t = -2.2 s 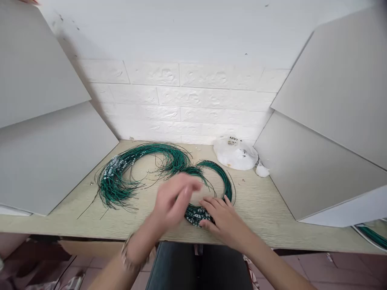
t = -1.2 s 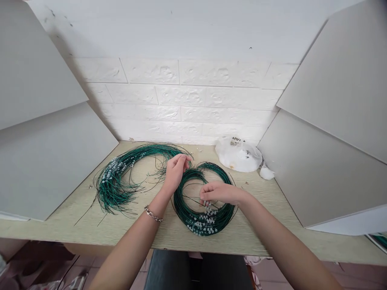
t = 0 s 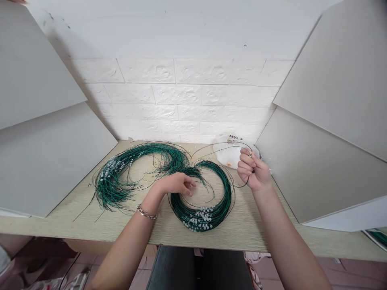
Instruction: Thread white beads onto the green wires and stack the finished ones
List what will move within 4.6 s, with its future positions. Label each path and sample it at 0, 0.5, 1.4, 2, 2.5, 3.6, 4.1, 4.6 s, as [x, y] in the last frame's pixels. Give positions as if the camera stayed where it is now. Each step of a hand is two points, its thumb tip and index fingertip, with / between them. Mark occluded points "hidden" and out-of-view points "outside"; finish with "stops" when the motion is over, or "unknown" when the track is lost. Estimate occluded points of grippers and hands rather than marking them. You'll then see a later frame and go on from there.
thin green wire strand with white beads: [250, 153] [226, 157] [202, 163] [202, 164] [206, 164] stops
left hand: [191, 196]/[196, 190] [196, 160]/[188, 149] [199, 148]/[203, 157] [201, 151]/[204, 156] [205, 159]/[206, 158] [206, 155]/[206, 160] stops
right hand: [250, 151]/[248, 157] [229, 155]/[228, 159] [207, 169]/[208, 174] [206, 174]/[208, 174] [210, 168]/[207, 166] [210, 169]/[208, 170] [207, 170]/[207, 172] [207, 170]/[206, 173]

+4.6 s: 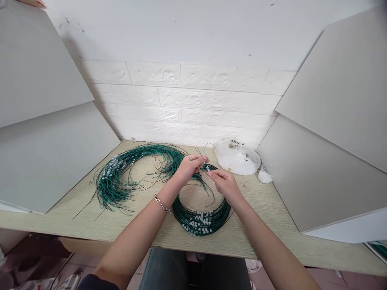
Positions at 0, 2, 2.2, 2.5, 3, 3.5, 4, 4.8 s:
left hand: [208, 158]/[208, 163] [198, 153]/[196, 155] [197, 153]/[196, 155] [201, 155]/[201, 157] [200, 155]/[200, 157] [201, 155]/[200, 157] [203, 157]/[203, 158] [213, 171]/[213, 170]

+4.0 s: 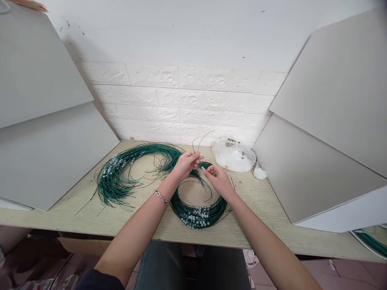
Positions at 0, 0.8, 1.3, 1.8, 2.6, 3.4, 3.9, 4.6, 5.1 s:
thin green wire strand with white beads: [203, 169] [207, 165] [205, 164] [200, 162] [198, 164] [197, 165] [197, 167] [198, 174] [191, 181]
left hand: [200, 154]/[200, 156] [210, 167]/[210, 167] [206, 161]/[205, 165] [200, 156]/[202, 159] [198, 155]/[198, 158] [195, 155]/[198, 154] [196, 154]/[196, 155] [190, 151]/[190, 154] [193, 150]/[193, 154]
right hand: [205, 173]/[207, 174] [209, 166]/[212, 172] [206, 171]/[209, 175] [205, 173]/[209, 176] [203, 177]/[207, 179] [205, 175]/[210, 179] [205, 177]/[210, 180] [205, 190]/[210, 191] [227, 159]/[226, 163]

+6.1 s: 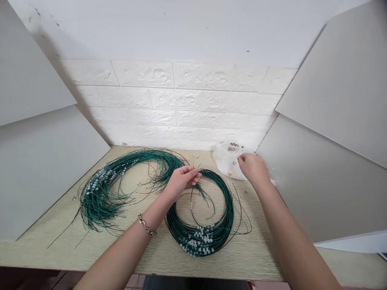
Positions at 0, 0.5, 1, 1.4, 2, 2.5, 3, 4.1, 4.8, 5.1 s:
thin green wire strand with white beads: [191, 205] [188, 207] [188, 207] [187, 206] [187, 207] [185, 209] [184, 209] [185, 210] [189, 199] [192, 201]
left hand: [200, 170]/[199, 173] [207, 179]/[207, 182] [206, 178]/[208, 182] [206, 179]/[207, 184] [206, 180]/[208, 185] [205, 180]/[205, 188] [204, 181]/[206, 187] [205, 182]/[209, 185] [202, 173]/[204, 174] [202, 172]/[202, 174]
right hand: [238, 159]/[236, 162] [206, 174]/[201, 174] [207, 175]/[202, 174] [207, 177]/[202, 176] [208, 178]/[205, 177] [208, 178]/[206, 178] [207, 180]/[205, 181] [207, 181]/[206, 182] [211, 172]/[207, 171] [203, 179]/[200, 176]

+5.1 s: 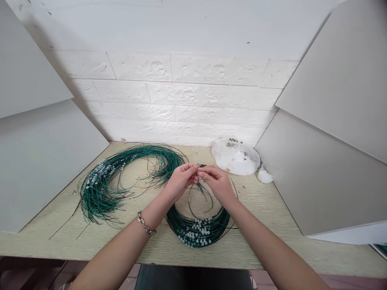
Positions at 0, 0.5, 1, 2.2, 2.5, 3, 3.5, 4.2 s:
thin green wire strand with white beads: [189, 195] [189, 197] [188, 196] [199, 206] [199, 208] [195, 209] stops
left hand: [199, 167]/[200, 170] [194, 165]/[195, 166] [193, 165]/[195, 165] [194, 168]/[195, 167] [197, 171]/[199, 170] [196, 171]/[198, 171] [197, 172]/[198, 171] [201, 175]/[201, 173]
right hand: [201, 174]/[198, 171] [202, 178]/[193, 175] [216, 167]/[213, 163] [210, 168]/[209, 166] [220, 165]/[207, 173] [212, 167]/[206, 173] [204, 172]/[208, 183] [204, 177]/[211, 187]

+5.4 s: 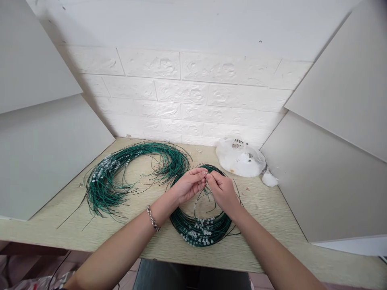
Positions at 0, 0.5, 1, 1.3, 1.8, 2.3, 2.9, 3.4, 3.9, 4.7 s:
thin green wire strand with white beads: [195, 205] [196, 205] [196, 204] [196, 203] [194, 200] [196, 193] [189, 186] [205, 169] [206, 170] [201, 170]
small white bead: hidden hidden hidden hidden [206, 173] [201, 174] [192, 172] [205, 159] [203, 163] [186, 157]
left hand: [206, 175]/[206, 173] [206, 174]/[207, 173] [207, 174]/[207, 173] [210, 176]/[210, 175] [208, 171]/[206, 172] [197, 160]/[196, 165] [177, 150]/[176, 153] [180, 150]/[188, 153] [203, 166]/[202, 162] [181, 151]/[184, 155]
right hand: [208, 176]/[215, 187] [208, 176]/[215, 186] [209, 175]/[213, 185] [212, 176]/[213, 183] [208, 174]/[208, 175] [204, 175]/[203, 178] [196, 178]/[193, 177] [204, 177]/[201, 183] [209, 179]/[204, 185] [208, 176]/[204, 181]

